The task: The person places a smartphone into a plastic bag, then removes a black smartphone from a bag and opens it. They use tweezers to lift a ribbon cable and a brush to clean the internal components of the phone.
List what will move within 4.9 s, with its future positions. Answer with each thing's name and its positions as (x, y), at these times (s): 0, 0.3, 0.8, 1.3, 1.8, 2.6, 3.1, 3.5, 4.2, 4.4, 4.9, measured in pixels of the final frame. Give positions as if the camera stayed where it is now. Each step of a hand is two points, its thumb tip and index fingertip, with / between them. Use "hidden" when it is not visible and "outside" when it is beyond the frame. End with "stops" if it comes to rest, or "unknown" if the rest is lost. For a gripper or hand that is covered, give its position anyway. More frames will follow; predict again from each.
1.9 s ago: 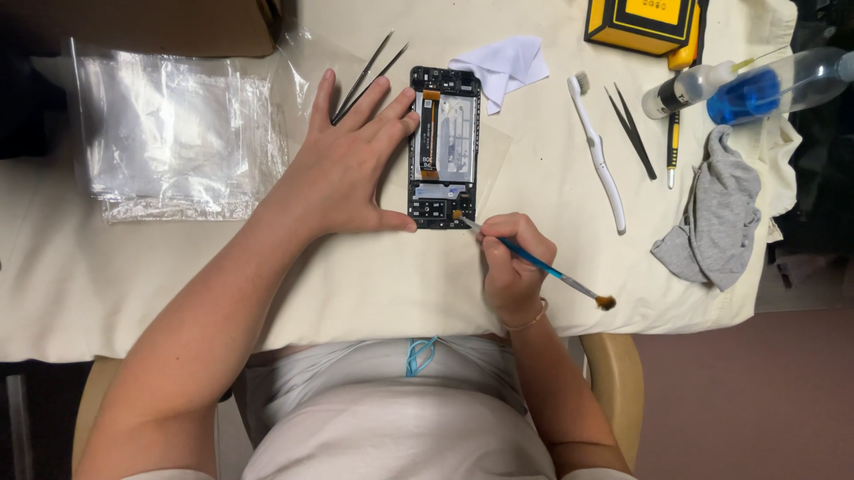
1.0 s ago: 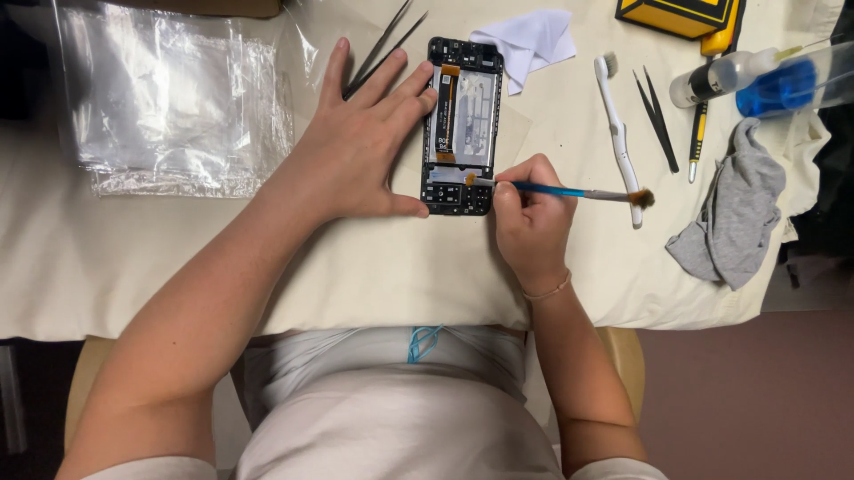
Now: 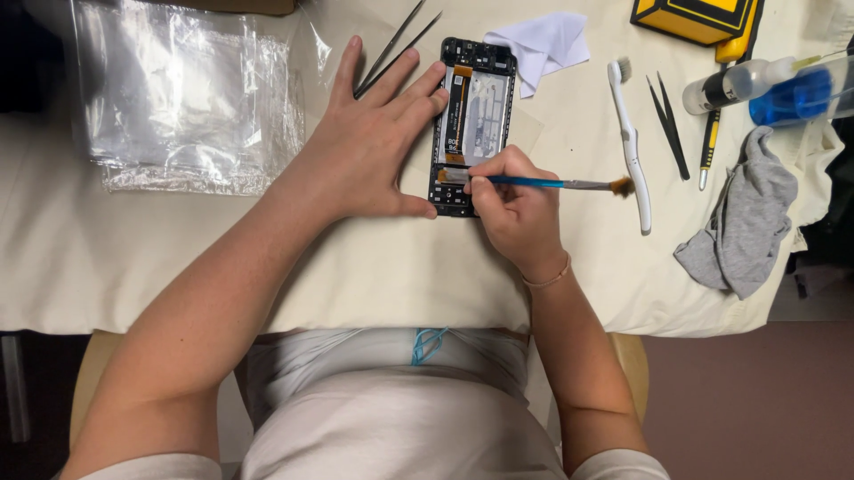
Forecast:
blue double-ended brush: (536, 183) (530, 190) (562, 166) (570, 150) (567, 164) (528, 188) (542, 192) (530, 197) (523, 230) (578, 225) (594, 173)
right hand: (482, 177)/(475, 180) (480, 184)/(477, 188) (512, 177)/(506, 182) (515, 154)/(519, 177) (514, 162)/(517, 184) (477, 186)/(470, 198) (492, 183)/(487, 195) (480, 188)/(477, 205) (475, 212)/(467, 216) (531, 207)/(522, 214) (544, 167)/(537, 177)

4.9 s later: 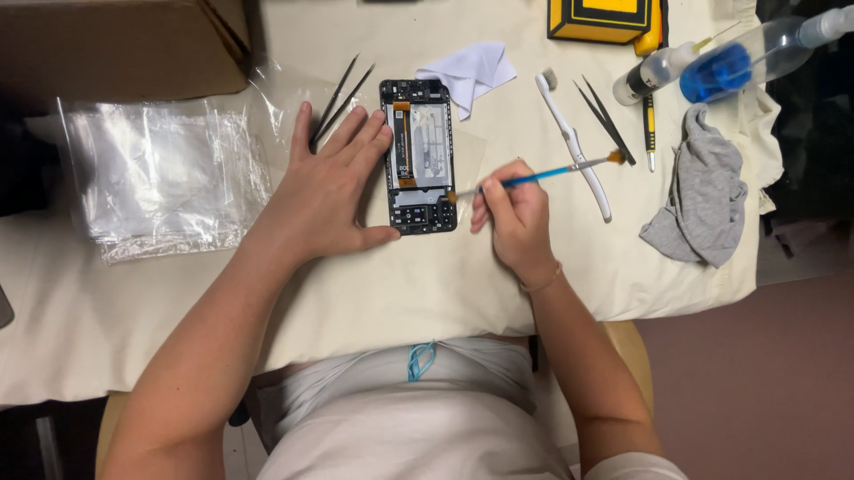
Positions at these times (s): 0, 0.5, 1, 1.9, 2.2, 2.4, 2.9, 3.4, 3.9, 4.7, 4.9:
opened black smartphone: (419, 156) (414, 159) (418, 162) (416, 167) (418, 167) (417, 166) (419, 167) (417, 190) (416, 177) stops
blue double-ended brush: (536, 176) (537, 190) (537, 183) (539, 214) (553, 203) (494, 252) (529, 218) (591, 172) (571, 182) (563, 183) (570, 199)
left hand: (398, 237)/(386, 126) (393, 239)/(380, 128) (411, 250)/(386, 132) (378, 214)/(384, 152) (380, 214)/(386, 152) (381, 214)/(386, 151) (380, 213)/(384, 150) (348, 191)/(394, 154) (384, 223)/(377, 152) (381, 221)/(384, 146) (381, 223)/(383, 147)
right hand: (490, 179)/(487, 188) (489, 194)/(486, 206) (495, 166)/(484, 157) (483, 186)/(487, 190) (503, 175)/(505, 181) (440, 225)/(440, 225) (473, 195)/(475, 198) (526, 182)/(526, 184) (511, 168)/(514, 173) (508, 162)/(513, 167) (517, 177)/(526, 185)

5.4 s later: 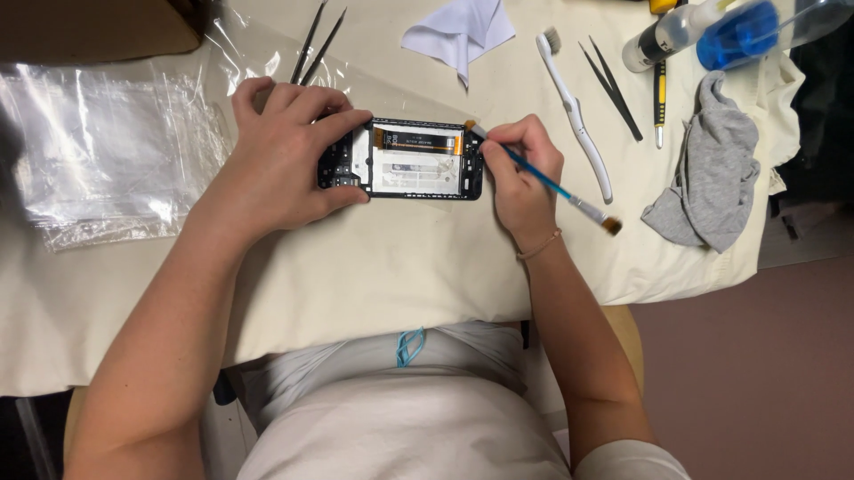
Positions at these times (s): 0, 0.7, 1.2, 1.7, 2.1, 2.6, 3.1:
blue double-ended brush: (542, 177) (561, 174) (536, 249) (501, 135) (504, 153) (504, 216) (528, 242)
left hand: (363, 204)/(366, 117) (365, 198)/(367, 116) (365, 150)/(343, 87) (374, 239)/(370, 100) stops
right hand: (490, 144)/(493, 146) (516, 126)/(488, 128) (512, 206)/(464, 177) (442, 102)/(454, 109) (445, 130)/(450, 133) (450, 189)/(455, 192) (462, 245)/(477, 246)

